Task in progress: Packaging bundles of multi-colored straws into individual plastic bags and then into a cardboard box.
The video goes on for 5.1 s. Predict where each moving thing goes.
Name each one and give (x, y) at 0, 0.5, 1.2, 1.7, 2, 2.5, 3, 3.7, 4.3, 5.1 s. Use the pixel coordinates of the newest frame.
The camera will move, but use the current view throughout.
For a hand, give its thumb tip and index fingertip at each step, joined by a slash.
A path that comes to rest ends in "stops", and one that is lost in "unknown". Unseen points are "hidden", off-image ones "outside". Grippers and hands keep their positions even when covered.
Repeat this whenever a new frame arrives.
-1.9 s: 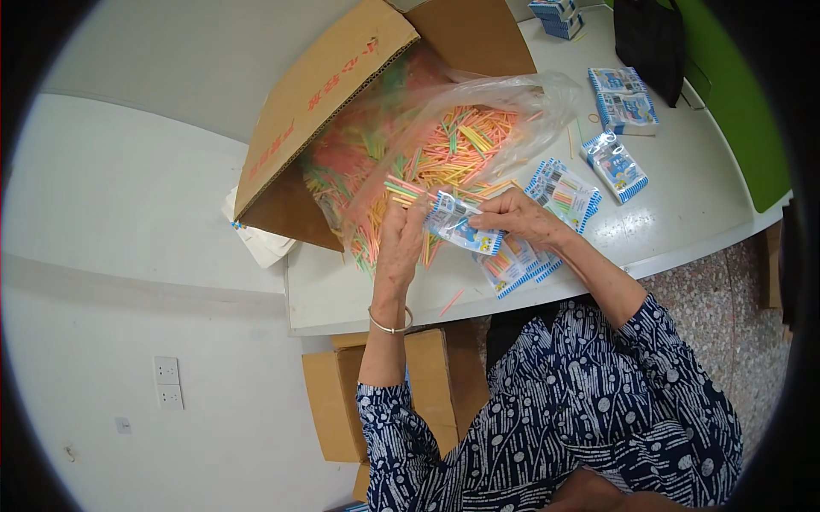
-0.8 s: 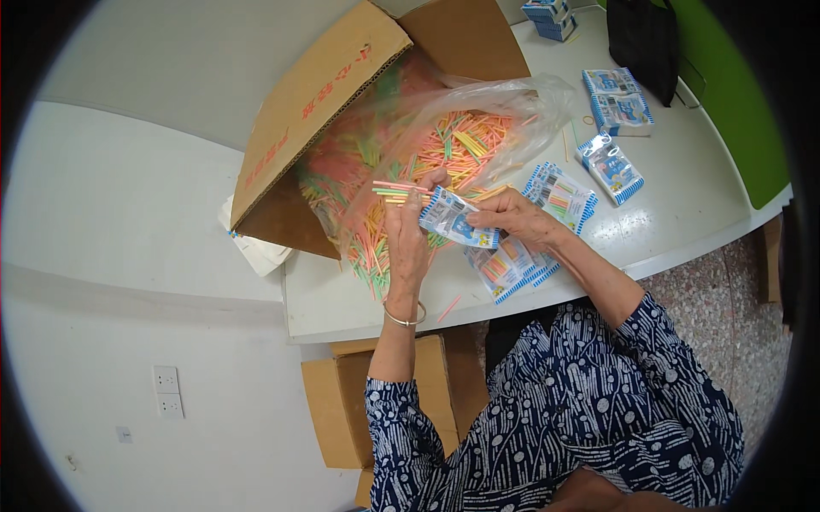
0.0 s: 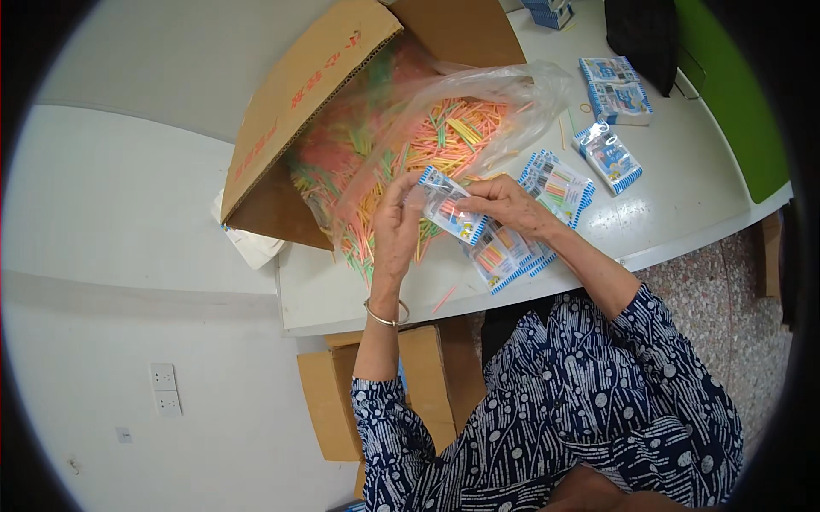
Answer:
blue and white plastic packet: (450, 205) (458, 204) (457, 208) (456, 220) (454, 230) (457, 208) (451, 222) (462, 246) (487, 255) hidden
few yellow and orange straws: hidden hidden (407, 232) (377, 191) (413, 204) hidden hidden hidden hidden hidden
single pink straw: hidden hidden hidden (436, 263) (436, 263) (436, 243) (385, 218) hidden hidden hidden
left hand: (416, 190)/(419, 176) (431, 271)/(423, 254) (416, 243)/(414, 237) (384, 196)/(362, 173) (406, 207)/(395, 192) (440, 258)/(439, 249) (393, 220)/(383, 209) (453, 235)/(452, 222) (488, 274)/(475, 247) (540, 223)/(506, 194)
right hand: (462, 209)/(454, 210) (466, 210)/(464, 215) (463, 213)/(466, 225) (463, 226)/(474, 240) (461, 239)/(467, 249) (465, 216)/(463, 220) (461, 226)/(464, 235) (473, 238)/(476, 241) (553, 168)/(565, 163) (554, 203)/(564, 169)

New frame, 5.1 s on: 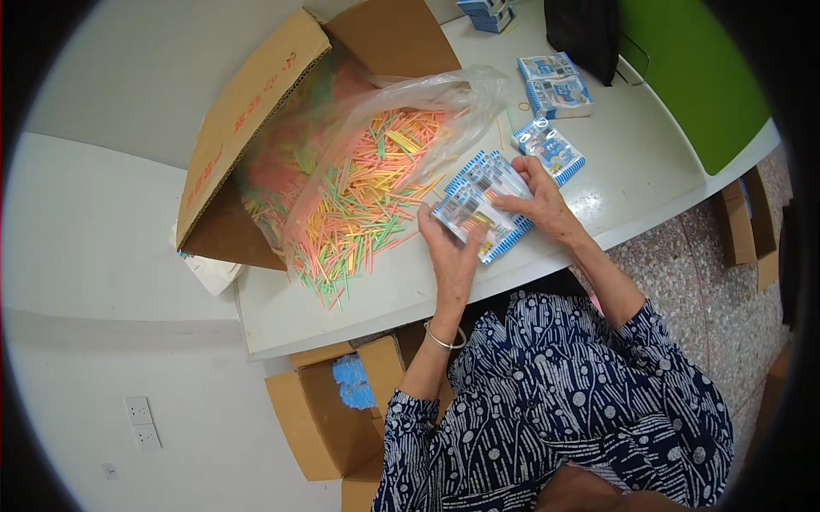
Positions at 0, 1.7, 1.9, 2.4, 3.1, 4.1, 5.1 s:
stack of filled straw packets: (484, 207) (527, 203) (358, 294) (361, 432) (369, 419) (352, 396) (352, 396)
left hand: (484, 224)/(449, 199) (517, 244)/(486, 210) (386, 309)/(345, 289) (364, 429)/(348, 428) (376, 417)/(358, 418) (419, 390)/(400, 382) (422, 380)/(402, 365)
right hand: (497, 202)/(506, 169) (529, 229)/(525, 196) (512, 248)/(492, 178) (511, 255)/(488, 192) (516, 276)/(479, 208) unknown

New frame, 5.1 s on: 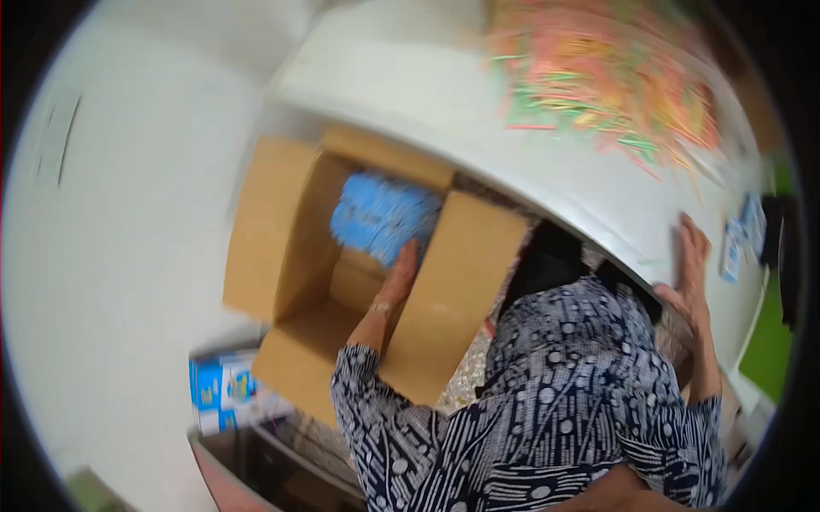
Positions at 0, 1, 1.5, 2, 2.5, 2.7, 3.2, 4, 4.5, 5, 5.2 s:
blue and white plastic packet: hidden (713, 235) (730, 236) (696, 221) (686, 218) (687, 224) (686, 224) (711, 174) (691, 138) (702, 143) (702, 156)
bunch of pink and yellow straws: hidden hidden hidden hidden hidden hidden (682, 98) (679, 88) (686, 117) (674, 88) (676, 86)
left hand: (428, 262)/(424, 232) (613, 222)/(622, 206) (708, 220)/(713, 196) (691, 208)/(689, 205) (685, 182)/(684, 175) (683, 135)/(696, 127) (669, 119)/(676, 111) (689, 90)/(682, 91) (694, 128)/(693, 125) (685, 103)/(685, 112) (686, 91)/(685, 101)
right hand: (655, 289)/(680, 224) (721, 241)/(721, 246) (728, 255)/(733, 257) (699, 234)/(707, 227) (698, 222)/(694, 223) (699, 227)/(694, 231) (698, 228)/(691, 236) (710, 177)/(701, 177) (695, 141)/(686, 123) (707, 149)/(699, 141) (710, 163)/(700, 162)

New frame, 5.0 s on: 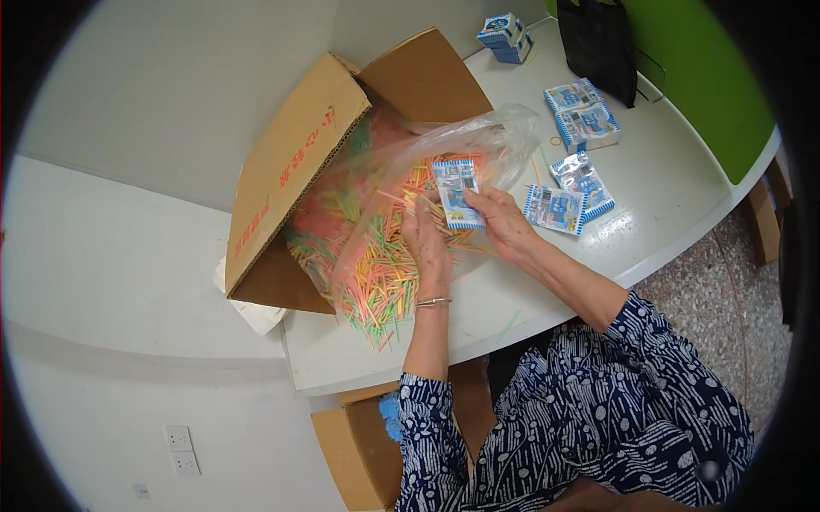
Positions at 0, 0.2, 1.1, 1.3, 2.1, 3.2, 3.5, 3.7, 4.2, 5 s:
blue and white plastic packet: (459, 193) (465, 205) (485, 238) (487, 235) (491, 244) (476, 226) (476, 229) (482, 231) (481, 219) (501, 209)
bunch of pink and yellow straws: (407, 201) (403, 203) (423, 200) (425, 206) (430, 216) (452, 212) (473, 228) (479, 227) hidden hidden
left hand: (421, 196)/(435, 192) (408, 194)/(423, 191) (427, 190)/(444, 185) (430, 195)/(447, 188) (445, 210)/(460, 204) (411, 183)/(450, 179) (446, 179)/(463, 183) (460, 188)/(447, 179) (482, 226)/(454, 198) (479, 283)/(488, 266)
right hand: (465, 189)/(458, 194) (473, 198)/(472, 208) (489, 233)/(485, 237) (492, 231)/(486, 233) (495, 234)/(489, 241) (482, 219)/(474, 221) (483, 221)/(472, 217) (484, 216)/(472, 212) (495, 237)/(486, 230) (511, 223)/(497, 209)

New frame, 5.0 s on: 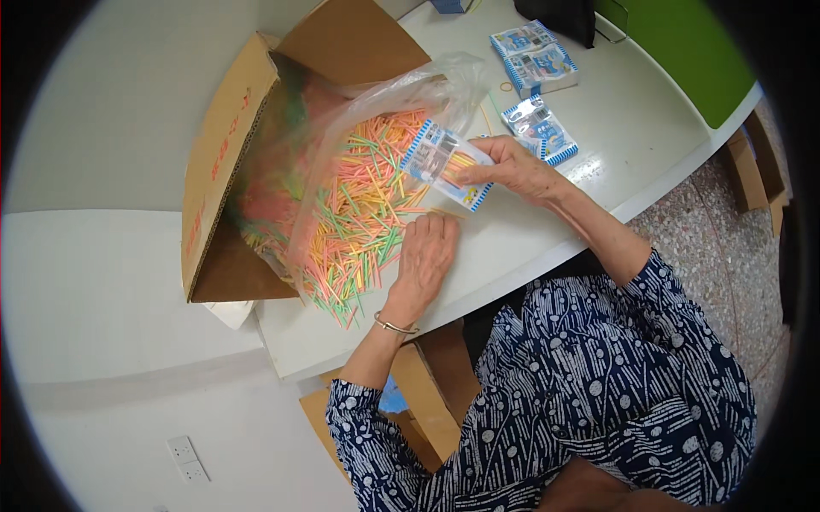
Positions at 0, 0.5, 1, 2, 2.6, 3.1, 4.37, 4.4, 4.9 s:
blue and white plastic packet: (448, 165) (452, 163) (457, 153) (442, 200) (448, 205) (456, 194) (473, 207) stops
blue and white plastic packet: (512, 154) (512, 154) (512, 154) (512, 154) (512, 154) (512, 154) (505, 140) (498, 147) (456, 190)
few green straws: hidden hidden (417, 219) (380, 175) (398, 184) hidden hidden hidden hidden
left hand: (439, 246)/(445, 227) (443, 261)/(454, 240) (427, 247)/(436, 226) (379, 179)/(355, 160) (399, 189)/(386, 174) (447, 186)/(427, 158) (469, 177)/(451, 155) (468, 174)/(453, 155) (433, 198)/(434, 194)
right hand: (459, 179)/(445, 165) (459, 175)/(445, 165) (462, 158)/(450, 153) (456, 198)/(443, 200) (458, 200)/(443, 204) (463, 199)/(451, 199) (515, 146)/(519, 135) (513, 146)/(517, 138) (473, 187)/(477, 178)

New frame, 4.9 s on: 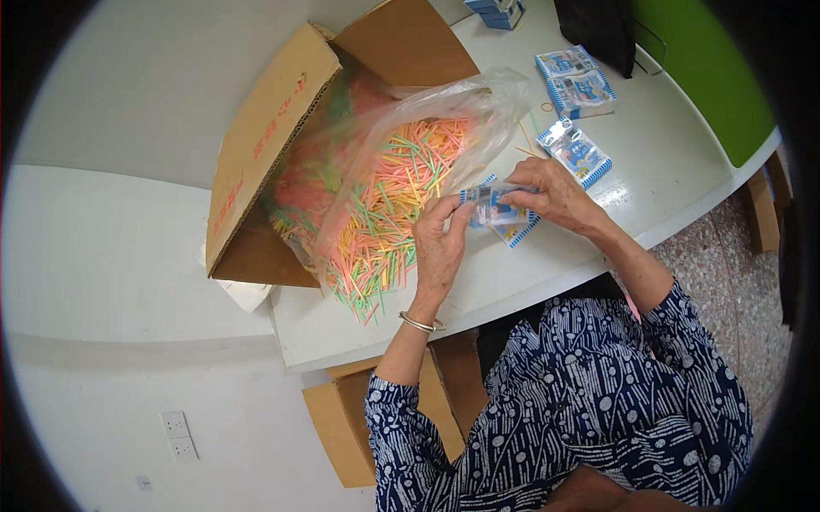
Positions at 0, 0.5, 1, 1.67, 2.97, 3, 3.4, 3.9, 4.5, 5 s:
blue and white plastic packet: (495, 201) (506, 172) (483, 224) (481, 221) (460, 170) (459, 169) (428, 158) (421, 168) (452, 200) (461, 214)
blue and white plastic packet: (495, 209) (498, 214) hidden hidden (501, 229) stops
bunch of mostly yellow straws: hidden hidden hidden (373, 182) (381, 151) (372, 150) (386, 181) (403, 192) (376, 181) (382, 191)
left hand: (469, 206)/(469, 203) (472, 206)/(461, 206) (467, 212)/(466, 206) (402, 203)/(395, 181) (390, 166)/(378, 155) (385, 164)/(377, 155) (378, 169)/(394, 160) (388, 174)/(398, 172) (345, 167)/(364, 154) (354, 173)/(377, 163)
right hand: (509, 201)/(513, 192) (528, 169)/(526, 161) (493, 220)/(494, 215) (493, 209)/(505, 216) (472, 170)/(463, 182) (469, 168)/(460, 179) (429, 160)/(419, 159) (422, 168)/(411, 166) (458, 198)/(458, 206) (467, 208)/(464, 216)

